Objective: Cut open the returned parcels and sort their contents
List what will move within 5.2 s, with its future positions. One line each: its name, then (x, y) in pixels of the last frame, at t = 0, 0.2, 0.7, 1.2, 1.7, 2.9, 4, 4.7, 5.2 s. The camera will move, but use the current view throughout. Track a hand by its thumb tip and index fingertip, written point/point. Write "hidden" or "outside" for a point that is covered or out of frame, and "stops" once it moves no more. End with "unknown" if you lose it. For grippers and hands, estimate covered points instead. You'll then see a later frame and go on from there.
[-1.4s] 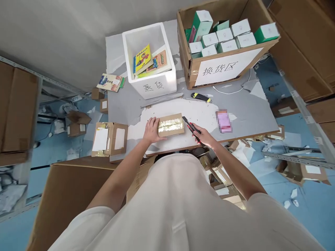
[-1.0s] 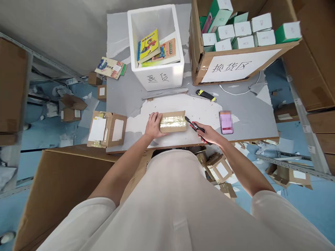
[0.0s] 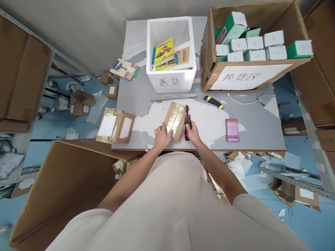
red and black utility knife: (187, 123) (189, 122) (191, 136) (198, 129) (198, 132) (207, 139) (199, 131) stops
left hand: (172, 131)/(165, 123) (170, 134)/(166, 127) (171, 112)/(168, 105) (171, 134)/(165, 116) (174, 135)/(167, 119) (174, 132)/(167, 119) (172, 146)/(171, 131) (158, 132)/(157, 115) (169, 130)/(169, 130)
right hand: (186, 124)/(186, 122) (188, 124)/(189, 121) (188, 137)/(188, 136) (195, 130)/(198, 124) (198, 134)/(197, 125) (207, 143)/(206, 132) (174, 108)/(173, 106) (180, 139)/(177, 138) (179, 126)/(179, 128)

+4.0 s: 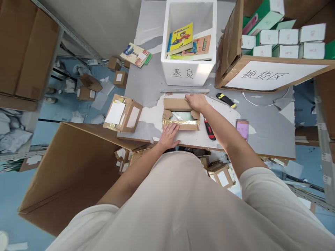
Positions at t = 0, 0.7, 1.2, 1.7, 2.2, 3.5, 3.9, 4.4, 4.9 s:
taped brown cardboard parcel: (181, 116) (181, 117) (182, 115) (181, 118) (182, 118) (178, 111) (180, 93) (176, 92) (176, 92)
green and white product box: (181, 116) (181, 116) (181, 116) (181, 116) (184, 116) (184, 90) (186, 123) (178, 128) (178, 128)
left hand: (179, 141)/(179, 126) (165, 125)/(166, 107) (178, 125)/(177, 124) (169, 130)/(165, 107) (170, 131)/(164, 107) (171, 121)/(164, 98) (172, 108)/(163, 85) (173, 140)/(176, 114) (176, 138)/(180, 118)
right hand: (186, 101)/(184, 100) (188, 135)/(185, 134) (189, 121)/(188, 123) (204, 127)/(199, 119) (168, 124)/(163, 116) (186, 100)/(198, 83) (187, 132)/(195, 126) (173, 139)/(185, 120) (173, 138)/(189, 118)

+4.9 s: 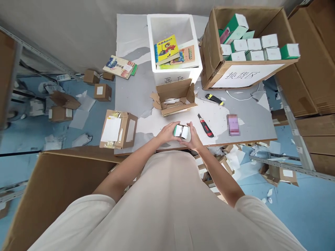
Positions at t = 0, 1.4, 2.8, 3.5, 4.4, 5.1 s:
pale green water bottle: hidden (180, 130) (181, 109) (187, 108) (192, 112) (193, 126)
left hand: (182, 142)/(181, 122) (180, 140)/(175, 132) (176, 137)/(177, 121) (176, 133)/(175, 122) (172, 135)/(174, 120) (183, 140)/(182, 123)
right hand: (179, 142)/(190, 121) (187, 132)/(182, 131) (204, 87)/(194, 80) (205, 84)/(197, 79) (208, 104)/(202, 83) (201, 128)/(208, 112)

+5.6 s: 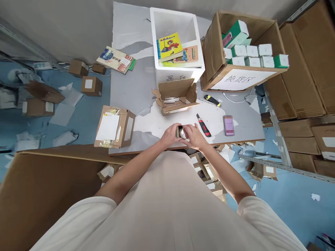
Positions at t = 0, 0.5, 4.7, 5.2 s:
taped brown cardboard parcel: (176, 96) (176, 96) (284, 184) (269, 163)
green and white product box: (181, 132) (183, 133) (252, 38) (252, 38)
left hand: (185, 140)/(181, 125) (185, 142)/(181, 130) (240, 166)/(237, 158) (233, 157)/(231, 147)
right hand: (180, 140)/(181, 128) (192, 138)/(193, 129) (249, 187)/(269, 194) (245, 176)/(257, 173)

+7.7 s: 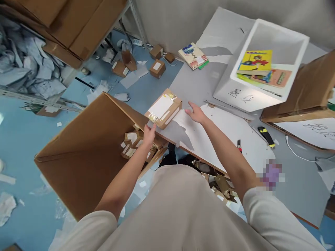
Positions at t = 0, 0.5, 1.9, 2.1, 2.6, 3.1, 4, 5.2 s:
cardboard parcel with white labels: (164, 109) (185, 114) (235, 145) (233, 143) (227, 142) (232, 145) (234, 144) (228, 139)
left hand: (154, 123)/(147, 121) (170, 118)/(170, 115) (205, 136)/(203, 138) (200, 136)/(201, 134) (199, 145)/(198, 137) (203, 131)/(200, 135) (202, 139)/(200, 138) (200, 142)/(199, 138)
right hand: (184, 111)/(186, 103) (201, 129)/(206, 123) (231, 154)/(228, 148) (231, 156)/(229, 150) (225, 159)/(226, 152) (236, 152)/(228, 152) (233, 155)/(229, 153) (224, 157)/(224, 151)

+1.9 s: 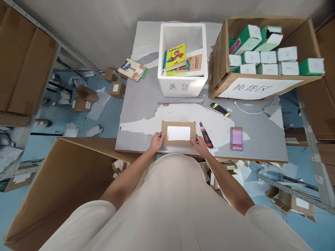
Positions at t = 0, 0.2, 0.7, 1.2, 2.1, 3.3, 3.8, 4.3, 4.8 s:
red and black utility knife: (206, 136) (206, 136) (206, 136) (206, 136) (206, 136) (206, 136) (204, 131) (196, 121) (177, 131)
left hand: (165, 134)/(166, 136) (162, 136)/(164, 133) (164, 144)/(164, 137) (160, 131)/(162, 136) (161, 139)/(162, 138) (163, 141)/(164, 138) (166, 135)/(162, 132) (169, 142)/(173, 136) (168, 140)/(172, 136)
right hand: (192, 139)/(191, 135) (193, 141)/(192, 135) (192, 145)/(192, 138) (193, 136)/(192, 137) (193, 140)/(192, 139) (189, 144)/(190, 139) (199, 135)/(202, 133) (197, 129)/(195, 117) (186, 134)/(172, 130)

